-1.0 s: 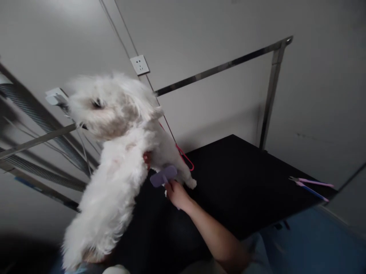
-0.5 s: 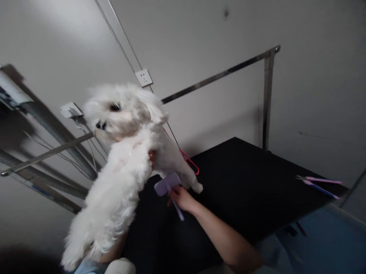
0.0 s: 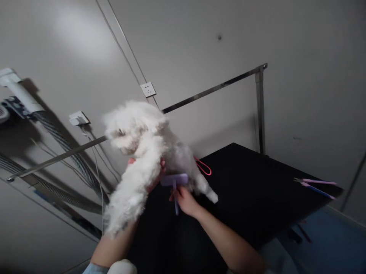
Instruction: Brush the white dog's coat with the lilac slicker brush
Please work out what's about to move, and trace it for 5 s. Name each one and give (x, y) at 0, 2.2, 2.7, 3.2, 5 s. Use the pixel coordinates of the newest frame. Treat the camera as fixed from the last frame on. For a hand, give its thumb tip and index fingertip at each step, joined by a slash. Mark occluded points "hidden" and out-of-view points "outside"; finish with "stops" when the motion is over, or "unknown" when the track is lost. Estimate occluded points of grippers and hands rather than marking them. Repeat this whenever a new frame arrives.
lilac slicker brush: (174, 183) (190, 219) (182, 236) (185, 235) (175, 219)
fluffy white dog: (153, 152) (167, 199) (167, 201) (167, 203) hidden
left hand: (135, 158)/(157, 155) (169, 214)/(177, 214) unknown
right hand: (172, 188)/(170, 193) (191, 230)/(192, 238) (184, 236)/(185, 245) (184, 245)/(186, 253) (175, 237)/(176, 245)

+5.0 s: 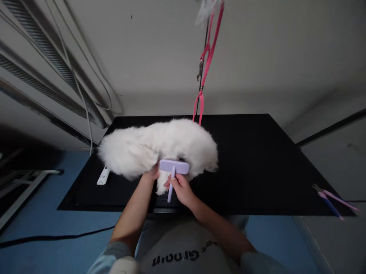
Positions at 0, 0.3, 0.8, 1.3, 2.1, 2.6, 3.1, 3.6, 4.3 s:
lilac slicker brush: (174, 169) (172, 179) (179, 193) (184, 183) (185, 143) (183, 148) (181, 157) (179, 169) (176, 169)
fluffy white dog: hidden (163, 144) (166, 141) (177, 134) (175, 131) (174, 135) (174, 137) (178, 138) (182, 137)
right hand: (169, 187)/(168, 190) (170, 192)/(168, 197) (177, 202)/(179, 200) (188, 184)/(190, 182) (186, 143)/(186, 144) (183, 147)/(182, 149) (180, 154)/(180, 156) (182, 163)/(182, 165) (184, 161)/(185, 164)

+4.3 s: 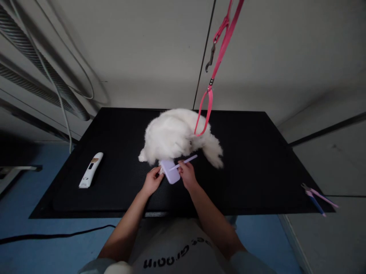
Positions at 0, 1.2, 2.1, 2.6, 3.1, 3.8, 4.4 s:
lilac slicker brush: (172, 170) (171, 168) (180, 153) (187, 155) (204, 158) (201, 144) (216, 146)
fluffy white dog: (178, 133) (176, 130) (171, 133) (168, 133) (168, 133) (160, 134) (165, 137)
left hand: (164, 174)/(166, 168) (163, 158)/(163, 162) (159, 168)/(155, 172) (163, 169)/(164, 166) (192, 137)/(189, 143) (195, 130)/(199, 133) (199, 133)/(207, 136)
right hand: (181, 161)/(181, 164) (180, 156)/(181, 158) (181, 152)/(181, 154) (187, 154)/(187, 156) (205, 156)/(205, 157) (215, 146)/(214, 148) (224, 146)/(222, 149)

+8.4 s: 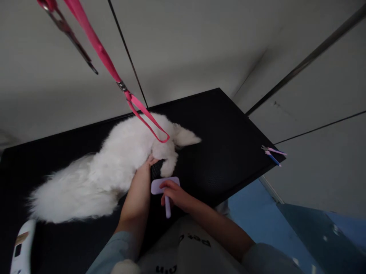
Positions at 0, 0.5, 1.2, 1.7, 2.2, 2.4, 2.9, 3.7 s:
lilac slicker brush: (165, 187) (175, 170) (176, 189) (183, 177) (182, 165) (178, 189) (179, 174) (150, 162)
right hand: (164, 184)/(161, 178) (176, 183)/(171, 175) (180, 187)/(176, 181) (186, 188)/(181, 178) (187, 188)/(183, 177) (185, 191)/(181, 181) (183, 184)/(181, 177) (158, 176)/(157, 171)

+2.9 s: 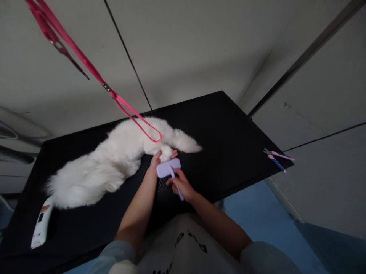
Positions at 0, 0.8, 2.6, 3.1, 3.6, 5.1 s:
lilac slicker brush: (170, 170) (143, 156) (137, 253) outside (167, 235) (126, 201)
fluffy white dog: (118, 154) (116, 147) (144, 174) (140, 184) (139, 177) hidden
left hand: (160, 149)/(171, 150) (105, 149)/(113, 145) (131, 173)/(138, 174) (131, 218)/(131, 214) (152, 201)/(161, 198) unknown
right hand: (171, 180)/(172, 173) (148, 169)/(149, 164) outside/(133, 272) outside outside (129, 202)/(132, 204)

